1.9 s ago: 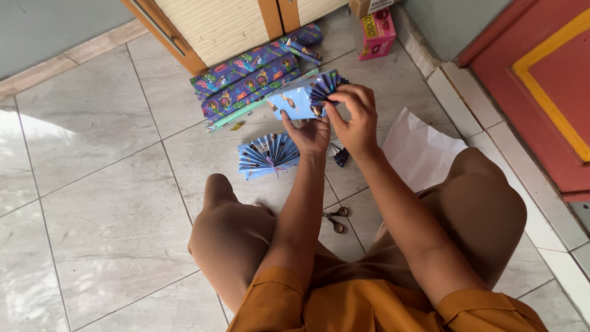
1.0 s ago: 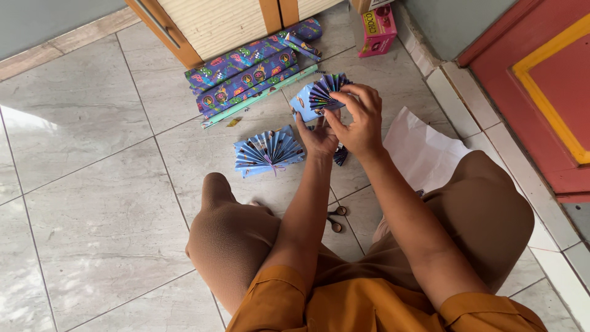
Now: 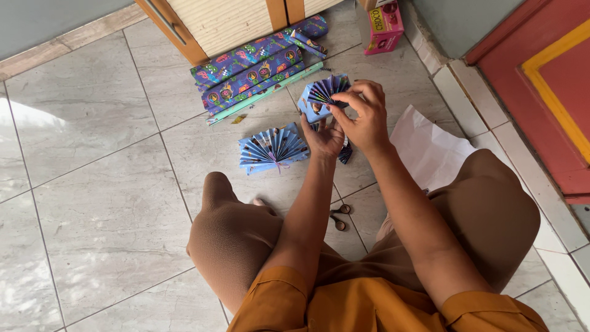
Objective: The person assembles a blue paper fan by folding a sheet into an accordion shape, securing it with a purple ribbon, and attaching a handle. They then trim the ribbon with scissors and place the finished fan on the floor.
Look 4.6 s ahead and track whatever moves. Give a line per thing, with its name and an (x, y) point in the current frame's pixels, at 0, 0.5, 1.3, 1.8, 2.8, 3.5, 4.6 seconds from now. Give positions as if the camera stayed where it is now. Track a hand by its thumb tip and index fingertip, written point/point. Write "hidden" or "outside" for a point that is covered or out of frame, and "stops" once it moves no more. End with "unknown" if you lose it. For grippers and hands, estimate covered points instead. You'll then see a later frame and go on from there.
small blue gift box with dark paper fan: (322, 98) (324, 102) (327, 141) (329, 157) (343, 117) (339, 105) (329, 101)
left hand: (302, 114)/(325, 109) (300, 117)/(326, 111) (299, 164)/(317, 169) (284, 167)/(289, 165) (288, 146)/(291, 142) (307, 124)/(322, 120) (299, 108)/(297, 104)
right hand: (330, 107)/(335, 97) (327, 123)/(357, 66) (331, 157)/(345, 109) (331, 172)/(339, 131) (346, 127)/(366, 86) (347, 114)/(366, 64) (331, 110)/(340, 76)

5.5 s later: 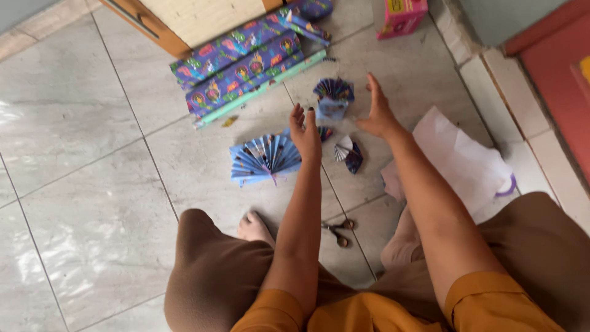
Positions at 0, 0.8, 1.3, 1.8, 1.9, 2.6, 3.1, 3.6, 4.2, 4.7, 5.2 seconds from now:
scissors: (338, 231) (338, 231) (342, 230) (349, 216) (348, 216) (353, 222) stops
left hand: (311, 111)/(300, 104) (323, 221)/(317, 206) (321, 231)/(319, 223) (315, 225)/(313, 214) (316, 222)/(314, 211) (314, 203)/(309, 194) (312, 202)/(307, 194) (313, 187)/(310, 178) (308, 162)/(308, 156) (312, 163)/(313, 158) (312, 165)/(311, 161)
right hand: (355, 118)/(370, 73) (349, 223)/(347, 205) (351, 234)/(347, 217) (355, 220)/(358, 208) (353, 216)/(355, 208) (344, 180)/(340, 175) (343, 180)/(343, 178) (332, 173)/(332, 173) (319, 156)/(318, 153) (319, 159)/(317, 156) (320, 155)/(319, 153)

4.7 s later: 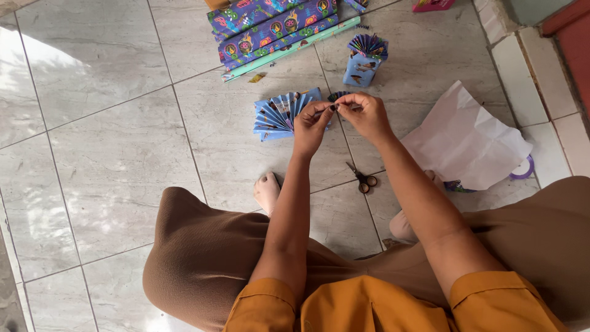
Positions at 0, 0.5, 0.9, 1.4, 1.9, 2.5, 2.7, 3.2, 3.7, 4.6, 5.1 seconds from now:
left hand: (331, 111)/(333, 106) (332, 110)/(332, 107) (333, 114)/(331, 107) (333, 117)/(332, 112) (333, 117)/(332, 114) (330, 118)/(329, 115) (328, 117)/(326, 114) (314, 134)/(313, 132) (325, 140)/(324, 144) (320, 137)/(319, 143) (319, 138)/(318, 144)
right hand: (339, 106)/(338, 103) (341, 100)/(340, 99) (340, 107)/(339, 102) (341, 112)/(343, 107) (346, 105)/(344, 104) (339, 113)/(338, 109) (336, 113)/(334, 111) (343, 124)/(342, 125) (341, 127)/(340, 126) (335, 131)/(334, 133) (334, 133)/(333, 134)

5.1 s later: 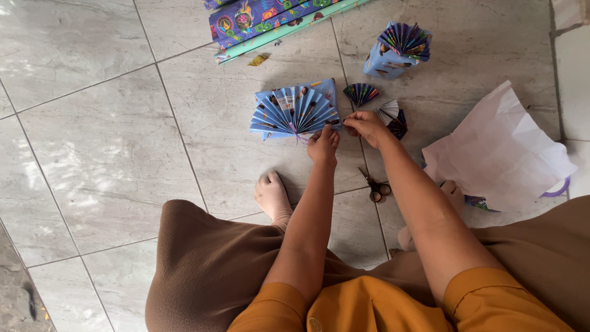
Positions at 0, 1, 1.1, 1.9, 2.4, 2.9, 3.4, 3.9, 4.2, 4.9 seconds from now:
right hand: (344, 120)/(343, 121) (350, 118)/(348, 120) (350, 121)/(348, 121) (341, 131)/(341, 127) (340, 131)/(339, 129) (339, 131)/(339, 130) (336, 130)/(339, 130) (335, 128)/(336, 129) stops

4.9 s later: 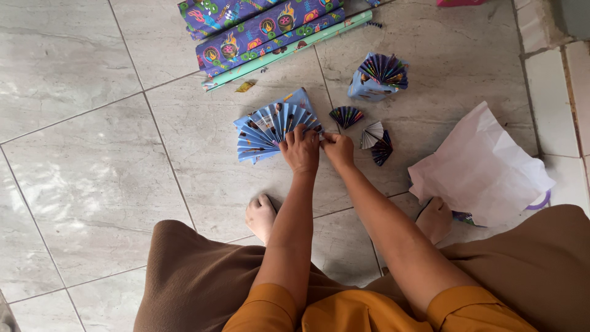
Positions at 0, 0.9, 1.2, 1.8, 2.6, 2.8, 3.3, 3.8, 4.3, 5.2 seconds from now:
flat blue gift with blue paper fan: (277, 126) (275, 124) (276, 124) (280, 121) (293, 125) (286, 101) outside outside outside outside
left hand: (316, 135)/(313, 133) (315, 133)/(312, 130) (316, 133)/(312, 130) (227, 151)/(232, 140) (226, 153)/(255, 136) (224, 140)/(237, 122) (237, 34)/outside outside (169, 22)/outside (132, 28)/outside
right hand: (323, 141)/(324, 134) (324, 131)/(323, 123) (322, 133)/(323, 124) (332, 131)/(325, 114) (356, 121)/(344, 117) (371, 110)/(358, 102) outside (581, 34)/outside (531, 49)/(581, 25) (444, 94)/(543, 50)

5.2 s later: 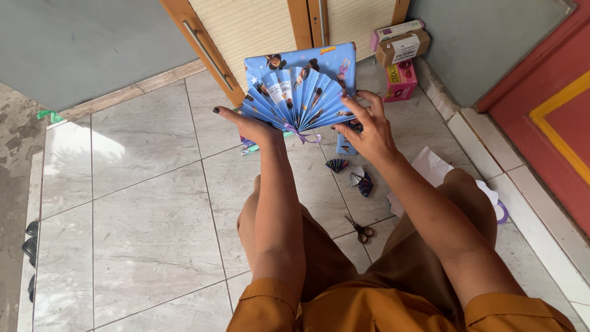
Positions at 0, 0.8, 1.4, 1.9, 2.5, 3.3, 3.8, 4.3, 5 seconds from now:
flat blue gift with blue paper fan: (301, 89) (307, 78) (293, 83) (285, 87) (283, 86) (273, 168) (286, 205) stops
left hand: (217, 111)/(247, 97) (268, 105)/(252, 91) (264, 108)/(240, 97) (253, 110)/(234, 106) (256, 112)/(235, 110) (256, 184)/(243, 188) (271, 220)/(260, 223) (277, 223)/(264, 225) (313, 222)/(310, 215)
right hand: (335, 127)/(344, 97) (341, 112)/(353, 91) (329, 118)/(348, 87) (328, 131)/(344, 95) (341, 115)/(345, 111) (312, 178)/(314, 175) (319, 218)/(322, 217) (322, 221)/(324, 220) (328, 226)/(327, 220)

